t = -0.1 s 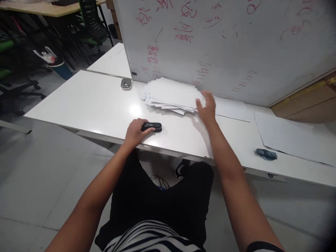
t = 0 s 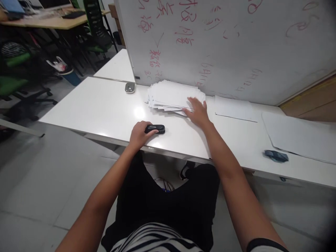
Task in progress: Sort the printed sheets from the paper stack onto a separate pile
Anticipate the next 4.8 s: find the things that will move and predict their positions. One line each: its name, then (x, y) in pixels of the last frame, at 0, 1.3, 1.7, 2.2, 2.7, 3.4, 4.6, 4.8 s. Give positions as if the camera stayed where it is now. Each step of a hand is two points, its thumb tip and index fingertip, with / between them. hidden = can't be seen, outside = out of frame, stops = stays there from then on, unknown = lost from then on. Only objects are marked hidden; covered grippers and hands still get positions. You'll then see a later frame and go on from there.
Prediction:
sheets printed with a table: hidden (180, 96) (180, 96) (181, 96) (185, 87) (191, 138) (181, 159) (183, 160)
lightly printed white sheet: hidden hidden hidden hidden hidden (184, 136) (171, 153) (169, 151)
left hand: (156, 131)/(152, 126) (156, 130)/(152, 125) (156, 129)/(151, 125) (156, 130)/(152, 125) (156, 130)/(152, 125) (155, 140)/(162, 136) (164, 160)/(161, 155) (161, 159)/(159, 154)
right hand: (187, 108)/(190, 99) (186, 107)/(185, 103) (184, 109)/(184, 104) (185, 106)/(184, 103) (190, 102)/(189, 106) (206, 148)/(200, 147) (195, 176)/(200, 186) (203, 174)/(206, 186)

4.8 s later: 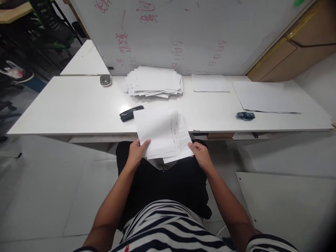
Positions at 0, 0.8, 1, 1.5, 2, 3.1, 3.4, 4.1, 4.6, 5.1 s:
sheets printed with a table: (171, 137) (171, 135) (177, 142) (184, 140) (182, 150) (177, 124) (179, 127) (176, 129) (189, 130) (190, 114)
lightly printed white sheet: (156, 131) (159, 133) (166, 139) (171, 134) (150, 66) (166, 86) stops
left hand: (150, 140)/(149, 138) (150, 144)/(151, 141) (154, 145)/(154, 148) (158, 134)/(157, 138) (145, 63)/(144, 75) (153, 138)/(153, 134) (160, 139)/(162, 146) (156, 142)/(157, 150) (149, 140)/(144, 123) (158, 112)/(159, 111)
right hand: (190, 144)/(194, 153) (187, 142)/(186, 138) (185, 142)/(183, 137) (190, 142)/(185, 139) (194, 153)/(191, 150) (185, 143)/(179, 137) (187, 145)/(181, 138) (199, 146)/(198, 136) (208, 137)/(208, 135) (217, 109)/(217, 107)

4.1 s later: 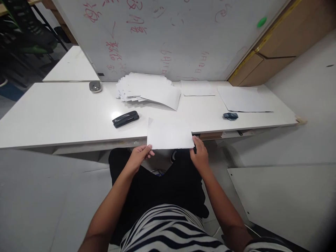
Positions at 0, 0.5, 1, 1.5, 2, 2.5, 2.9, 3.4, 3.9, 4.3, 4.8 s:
black stapler: (125, 119) (125, 119) (125, 119) (125, 119) (125, 119) (130, 121) stops
sheets printed with a table: (170, 132) (182, 132) (181, 116) (162, 127) (165, 132) (162, 133) (161, 134) (151, 137) (153, 136) (167, 133) (182, 108)
left hand: (152, 146)/(153, 154) (145, 144)/(138, 128) (152, 117)/(153, 116) (144, 124)/(140, 116) (137, 119)/(135, 112) (127, 113)/(125, 123) (124, 112)/(125, 122) (127, 113)/(126, 123) (129, 115)/(132, 119) (125, 112)/(128, 115) (126, 113)/(128, 118)
right hand: (192, 147)/(191, 138) (200, 138)/(200, 135) (205, 112)/(205, 110) (189, 128)/(192, 121) (179, 139)/(185, 136) (181, 137)/(182, 133) (178, 137)/(179, 133) (171, 138)/(171, 135) (171, 140)/(170, 137) (187, 135)/(185, 134) unknown

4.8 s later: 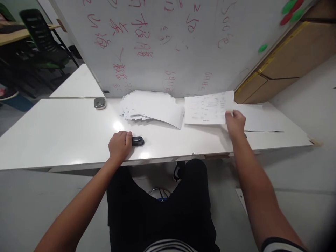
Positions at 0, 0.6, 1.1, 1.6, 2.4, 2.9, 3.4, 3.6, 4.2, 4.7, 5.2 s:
black stapler: (134, 141) (134, 142) (134, 141) (133, 142) (124, 145) stops
sheets printed with a table: (187, 129) (201, 106) stops
lightly printed white sheet: (164, 111) (164, 111) (161, 108) (186, 107) (160, 140) (186, 112) (208, 99) (207, 101) (206, 100) (195, 110) (191, 115)
white sheet with printed text: hidden hidden hidden hidden (143, 108) (143, 108) (149, 105) (151, 105) (156, 101) (182, 69) (181, 116)
left hand: (130, 133)/(131, 137) (128, 133)/(131, 138) (128, 133)/(131, 136) (129, 134)/(127, 129) (149, 155)/(150, 153) (161, 126)/(160, 121) (162, 119)/(164, 117) (161, 120)/(163, 120) (163, 103)/(158, 105) (174, 83)/(167, 84) (194, 135)/(195, 137)

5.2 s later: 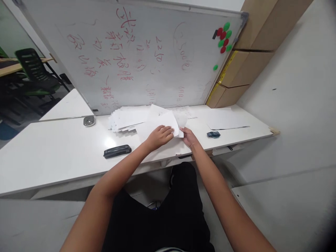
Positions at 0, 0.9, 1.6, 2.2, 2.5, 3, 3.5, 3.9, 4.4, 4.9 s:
black stapler: (117, 151) (117, 151) (117, 151) (117, 151) (95, 164) (102, 154) (99, 157) (106, 159) (114, 149) (113, 137)
lightly printed white sheet: (171, 122) (168, 122) (153, 139) (156, 147) (163, 153) (152, 164) (143, 162) (142, 159) (146, 150) (147, 148)
white sheet with printed text: (159, 122) (167, 122) (154, 138) (157, 147) (162, 153) (149, 164) (141, 163) (142, 159) (146, 150) (147, 148)
left hand: (172, 137)/(173, 139) (164, 129)/(163, 125) (132, 148)/(119, 141) (144, 154)/(143, 150) (132, 154)/(125, 143) (125, 153)/(122, 148) (126, 155)/(124, 149) (123, 145)/(122, 152) (130, 136)/(127, 140) (131, 137)/(128, 139)
right hand: (180, 128)/(179, 127) (183, 123)/(175, 123) (172, 139)/(173, 137) (169, 147)/(168, 145) (176, 158)/(177, 158) (164, 168)/(165, 167) (157, 164)/(159, 161) (157, 156)/(158, 152) (160, 146)/(160, 144) (159, 146)/(160, 146)

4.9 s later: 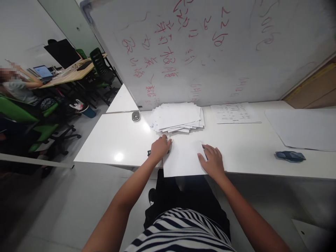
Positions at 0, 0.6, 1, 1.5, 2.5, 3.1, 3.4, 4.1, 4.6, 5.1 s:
lightly printed white sheet: (186, 155) (183, 158) (184, 159) (187, 163) (240, 111) (233, 117) (238, 118) stops
white sheet with printed text: (186, 155) (182, 158) (183, 158) (187, 161) (240, 111) (233, 116) hidden hidden hidden hidden
white paper sheet: hidden hidden hidden (175, 116) (175, 116) (175, 116) (175, 116) (178, 117) (183, 119) (177, 144)
left hand: (171, 139)/(167, 139) (170, 139)/(166, 140) (169, 139)/(165, 141) (160, 144)/(161, 143) (163, 153)/(158, 149) (162, 153)/(158, 149) (162, 153)/(158, 150) (162, 153)/(157, 150) (162, 153)/(157, 150) (160, 154)/(154, 146)
right hand: (200, 154)/(200, 154) (199, 154)/(198, 152) (199, 154)/(198, 150) (206, 158)/(206, 155) (260, 106)/(273, 102) (221, 122)/(228, 118) (197, 123)/(198, 113) (191, 125)/(188, 124) (200, 122)/(196, 125) (197, 143)/(193, 140)

